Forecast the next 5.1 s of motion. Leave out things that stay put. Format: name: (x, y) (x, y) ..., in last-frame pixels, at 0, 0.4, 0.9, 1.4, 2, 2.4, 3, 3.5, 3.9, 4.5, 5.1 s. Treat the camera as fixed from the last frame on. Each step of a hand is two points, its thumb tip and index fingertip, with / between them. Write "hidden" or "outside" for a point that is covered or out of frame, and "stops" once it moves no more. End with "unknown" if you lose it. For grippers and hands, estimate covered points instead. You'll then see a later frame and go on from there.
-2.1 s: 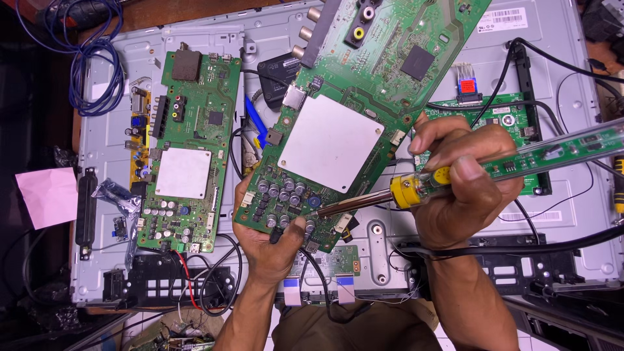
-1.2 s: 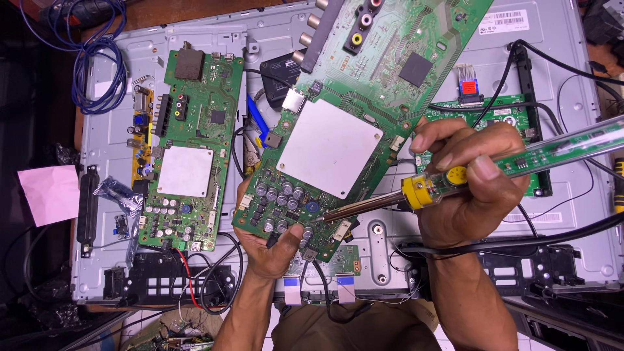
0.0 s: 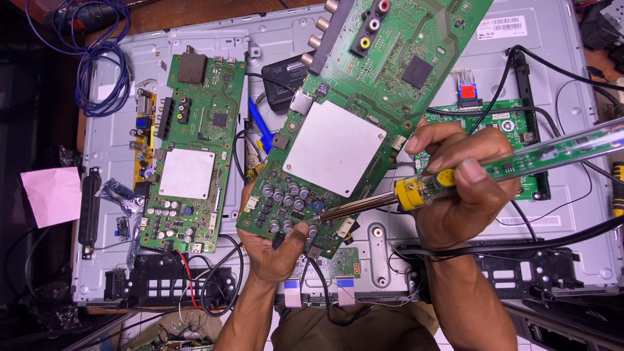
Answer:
soldering iron with clear handle and yellow collar: (441, 183) (439, 183) (457, 185) (452, 187) (446, 188) (445, 189) (444, 191) (463, 191) (466, 185) stops
left hand: (301, 223)/(273, 178) (302, 221)/(274, 181) (304, 227)/(276, 179) (300, 235)/(270, 184) (302, 232)/(270, 197) (300, 229)/(275, 189) (302, 228)/(280, 199) (306, 223)/(289, 198) (303, 236)/(276, 204) (297, 249)/(257, 207) (299, 254)/(255, 206)
right hand: (464, 169)/(443, 173) (462, 167)/(441, 173) (485, 169)/(460, 173) (476, 171)/(456, 175) (470, 171)/(452, 177) (466, 174)/(448, 179) (468, 175)/(448, 180) (491, 181)/(465, 179) (500, 170)/(465, 173) (500, 167)/(461, 169) (500, 167)/(462, 167)

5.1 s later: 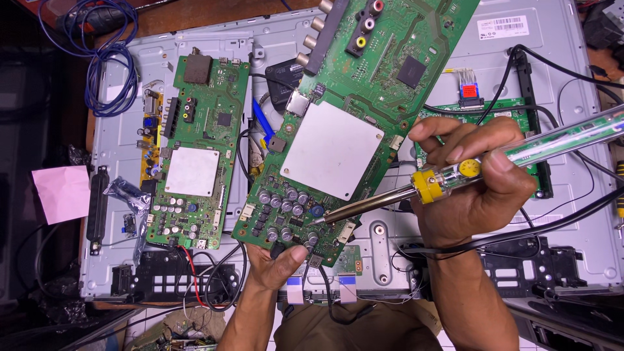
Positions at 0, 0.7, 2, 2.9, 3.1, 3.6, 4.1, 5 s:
long green circuit board with white heatsink: (350, 114) (350, 113) (349, 120) (332, 125) (333, 117) (333, 128) (327, 150) (265, 93)
soldering iron with clear handle and yellow collar: (460, 175) (459, 176) (410, 191) (392, 163) (393, 155) (423, 155) (475, 164) (410, 168)
left hand: (300, 249)/(257, 203) (299, 248)/(265, 198) (334, 235)/(314, 205) (339, 225)/(318, 230) (342, 235)/(339, 250) (304, 244)/(306, 261) (247, 273)/(250, 221) (294, 236)/(267, 212)
right hand: (493, 158)/(456, 159) (491, 158)/(457, 162) (427, 222)/(442, 177) (386, 191)/(413, 150) (381, 188)/(405, 144) (408, 187)/(432, 154) (457, 209)/(492, 168) (372, 215)/(380, 186)

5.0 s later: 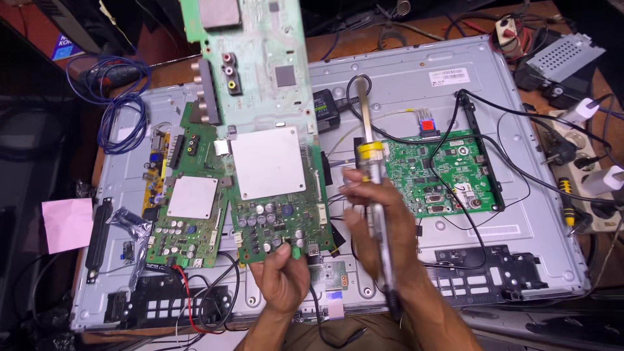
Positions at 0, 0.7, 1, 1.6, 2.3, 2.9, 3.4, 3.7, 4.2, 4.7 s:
soldering iron with clear handle and yellow collar: (373, 174) (349, 183) (347, 181) (348, 182) (358, 178) (359, 185) (356, 188) (356, 188) (356, 189) (358, 181)
left hand: (286, 249)/(262, 227) (290, 258)/(268, 240) (288, 257)/(260, 228) (288, 260)/(278, 285) (295, 222)/(252, 189) (294, 220)/(258, 197) (291, 227)/(249, 200) (294, 225)/(255, 199) (290, 224)/(246, 199) (289, 242)/(237, 203)
right hand: (347, 213)/(352, 189) (316, 230)/(330, 199) (315, 231)/(329, 200) (314, 232)/(330, 201) (323, 224)/(338, 198) (324, 230)/(339, 209) (321, 234)/(337, 212) (323, 233)/(339, 213) (322, 232)/(338, 211) (323, 231)/(343, 202)

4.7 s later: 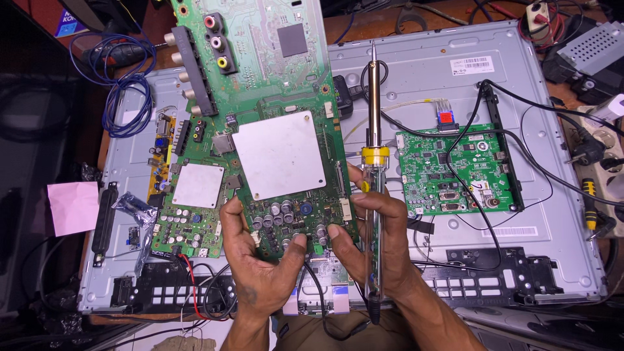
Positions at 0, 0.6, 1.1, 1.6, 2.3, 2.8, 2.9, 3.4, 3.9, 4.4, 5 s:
long green circuit board with white heatsink: (273, 117) (281, 115) (283, 116) (279, 118) (265, 122) (256, 130) (255, 132) (297, 142) (315, 153) (332, 161) (314, 151)
soldering iron with clear handle and yellow collar: (375, 178) (375, 172) (380, 182) (383, 189) (385, 177) (385, 174) (386, 173) (418, 157) (400, 164) (392, 131) (392, 111)
left hand: (298, 239)/(245, 196) (303, 239)/(245, 193) (306, 233)/(244, 193) (305, 235)/(245, 199) (299, 233)/(244, 196) (294, 243)/(235, 204) (295, 245)/(238, 206) (310, 237)/(269, 200) (319, 233)/(287, 202) (327, 230)/(303, 198) (311, 225)/(283, 194)
right hand: (335, 229)/(359, 201) (336, 228)/(359, 192) (338, 232)/(363, 204) (336, 237)/(365, 214) (330, 239)/(357, 215) (320, 252)/(346, 217) (320, 252)/(348, 212) (399, 201)/(404, 167) (374, 212)/(384, 169) (399, 190)/(382, 131) (400, 158)/(381, 116)

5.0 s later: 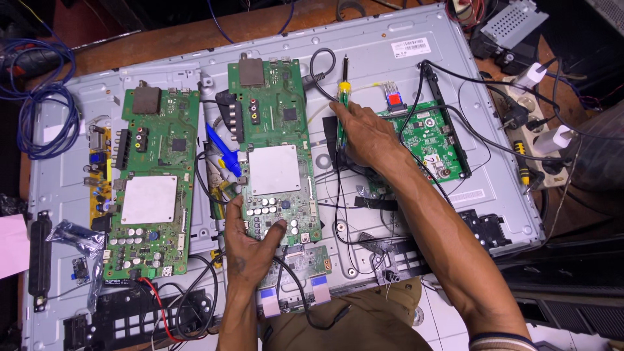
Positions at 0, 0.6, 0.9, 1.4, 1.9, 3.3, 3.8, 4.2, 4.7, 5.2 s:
long green circuit board with white heatsink: (273, 146) (256, 151) stops
tiny electronic component: hidden hidden hidden hidden hidden hidden (299, 213) (305, 207) (313, 206) (355, 205)
left hand: (281, 221)/(247, 196) (265, 219)/(229, 195) (266, 218)/(231, 196) (272, 221)/(230, 195) (272, 220)/(229, 194) (287, 228)/(238, 190) (293, 217)/(296, 205) (301, 216)/(299, 207) (310, 215)/(308, 206) (350, 211)/(350, 206)
right hand: (357, 144)/(334, 105) (340, 168)/(331, 150) (334, 198)/(326, 200) (330, 199)/(332, 205) (328, 200)/(335, 200) (300, 214)/(302, 209) (309, 209)/(306, 206) (315, 209)/(311, 203) (325, 212)/(321, 201) (371, 215)/(364, 200)

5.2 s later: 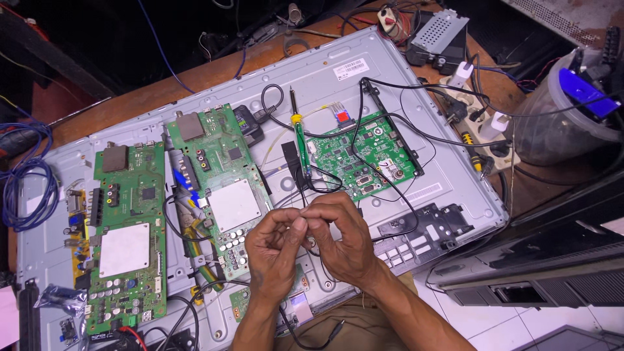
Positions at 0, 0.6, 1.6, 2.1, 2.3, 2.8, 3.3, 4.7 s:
tiny electronic component: (303, 216) (312, 220) hidden hidden hidden hidden hidden (259, 231)
left hand: (303, 223)/(304, 218) (310, 227)/(309, 222) (372, 228)/(370, 225) (335, 225)/(335, 221) (326, 222)/(327, 218) (300, 220)/(296, 220) (276, 225)/(273, 229) (257, 237)/(238, 215)
right hand: (314, 223)/(307, 211) (322, 223)/(321, 217) (387, 232)/(382, 220) (352, 233)/(343, 221) (346, 229)/(338, 218) (318, 225)/(309, 214) (275, 234)/(272, 216) (264, 233)/(255, 222)

